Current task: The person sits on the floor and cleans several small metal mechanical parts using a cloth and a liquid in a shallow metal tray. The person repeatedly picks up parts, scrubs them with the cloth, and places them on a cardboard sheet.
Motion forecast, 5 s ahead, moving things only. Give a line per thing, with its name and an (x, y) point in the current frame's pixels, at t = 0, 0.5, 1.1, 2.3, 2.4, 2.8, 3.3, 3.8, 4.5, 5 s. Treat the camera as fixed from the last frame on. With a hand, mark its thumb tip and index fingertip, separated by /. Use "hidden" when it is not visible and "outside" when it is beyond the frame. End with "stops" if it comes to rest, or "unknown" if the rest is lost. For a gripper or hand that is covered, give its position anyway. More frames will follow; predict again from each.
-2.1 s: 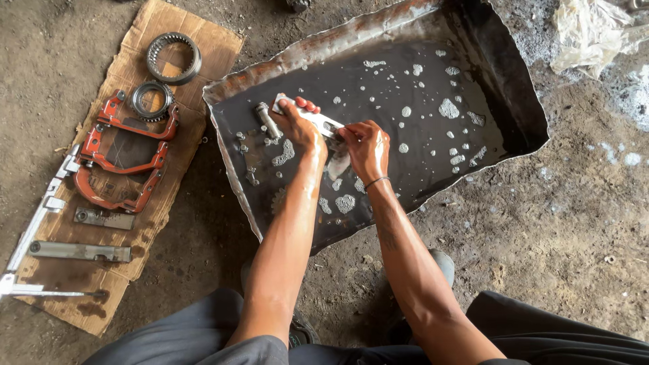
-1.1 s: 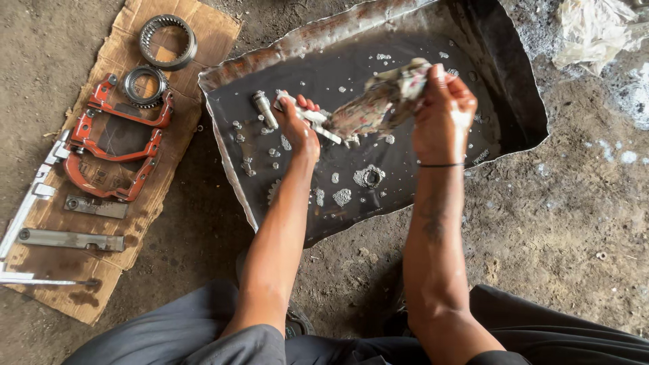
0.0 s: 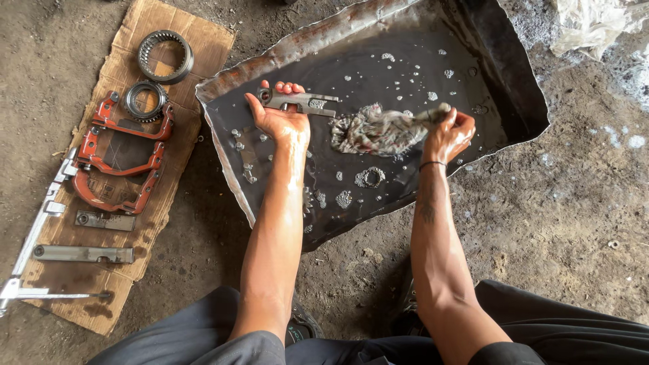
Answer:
flat forked metal bar: (299, 101) (303, 110) (326, 111) (333, 125) (343, 133) (340, 123) (334, 107) (333, 110) (341, 113) (338, 102)
dirty wet cloth rag: (383, 130) (379, 130) (334, 101) (394, 94) (380, 91) (361, 97) (415, 116) (392, 137) (375, 178) (375, 178)
left hand: (241, 94)/(265, 83) (259, 97)/(269, 91) (317, 106)/(336, 100) (317, 98)/(331, 95) (329, 107)/(343, 102) (357, 112)/(373, 118) (328, 86)/(345, 98) (324, 81)/(339, 92) (327, 75)/(342, 80) (338, 77)/(343, 71)
right hand: (448, 104)/(452, 112) (395, 121)/(390, 110) (332, 118)/(340, 101) (388, 73)/(385, 62) (365, 71)/(363, 65) (360, 77)/(359, 86) (420, 109)/(422, 113) (392, 112)/(407, 117) (362, 127)/(349, 129) (365, 128)/(360, 124)

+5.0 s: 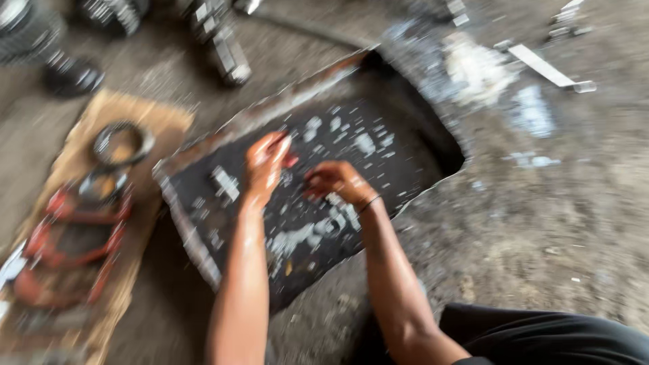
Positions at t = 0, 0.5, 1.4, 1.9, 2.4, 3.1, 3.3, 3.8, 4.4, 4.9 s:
flat forked metal bar: (288, 162) (313, 156) (296, 166) (296, 165) (297, 166) (302, 160) (300, 164) (156, 199) (20, 357) (20, 357)
left hand: (286, 143)/(290, 138) (297, 143)/(301, 136) (277, 147)/(275, 151) (278, 151)/(279, 151) (280, 155)/(279, 151) (288, 153)/(284, 144) (277, 155)/(273, 149) (103, 220)/(110, 222) outside (11, 298)/(16, 299)
right hand: (314, 182)/(310, 179) (319, 180)/(315, 179) (303, 192)/(297, 190) (305, 192)/(301, 191) (305, 191)/(302, 190) (309, 183)/(297, 180) (306, 195)/(300, 192) (285, 182)/(281, 179) (290, 170)/(289, 173) (342, 170)/(343, 170)

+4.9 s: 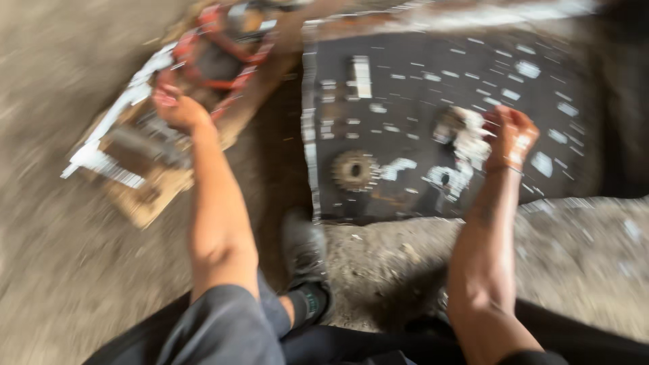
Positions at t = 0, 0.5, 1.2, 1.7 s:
dirty wet cloth rag: (464, 135) (505, 126) (547, 132) (543, 130)
short metal cylindrical pin: (361, 77) (362, 71) (364, 62) (387, 81)
left hand: (166, 82)/(168, 85) (393, 66)/(387, 48) (377, 78)/(365, 39) (391, 89)/(399, 64)
right hand: (503, 109)/(502, 110) (477, 141)/(482, 126) (503, 154)/(517, 138) (485, 151)/(492, 137)

